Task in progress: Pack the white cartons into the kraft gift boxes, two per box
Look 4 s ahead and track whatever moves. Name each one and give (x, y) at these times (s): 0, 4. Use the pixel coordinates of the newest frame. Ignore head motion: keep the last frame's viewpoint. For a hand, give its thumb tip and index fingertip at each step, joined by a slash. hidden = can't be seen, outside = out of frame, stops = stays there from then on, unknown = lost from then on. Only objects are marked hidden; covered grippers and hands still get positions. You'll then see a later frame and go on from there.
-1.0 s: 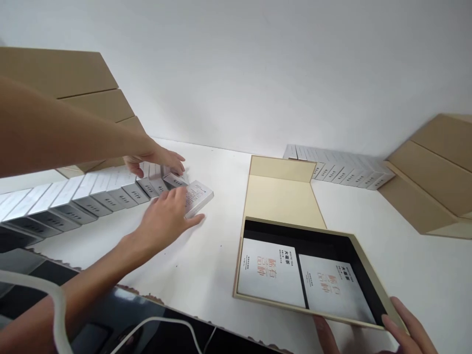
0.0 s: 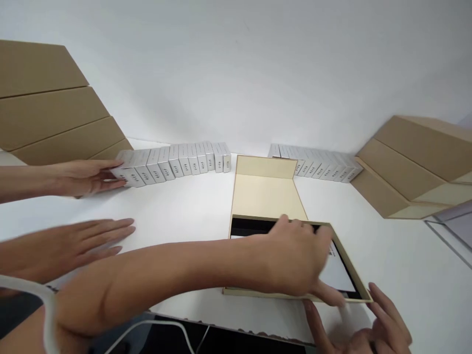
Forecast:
kraft gift box with hinged lid: (284, 231) (273, 251)
white printed carton: (330, 267) (320, 279)
row of white cartons: (173, 162) (220, 150)
left hand: (348, 306)/(319, 254) (215, 162)/(193, 141)
right hand: (320, 304)/(335, 306) (330, 312)/(351, 298)

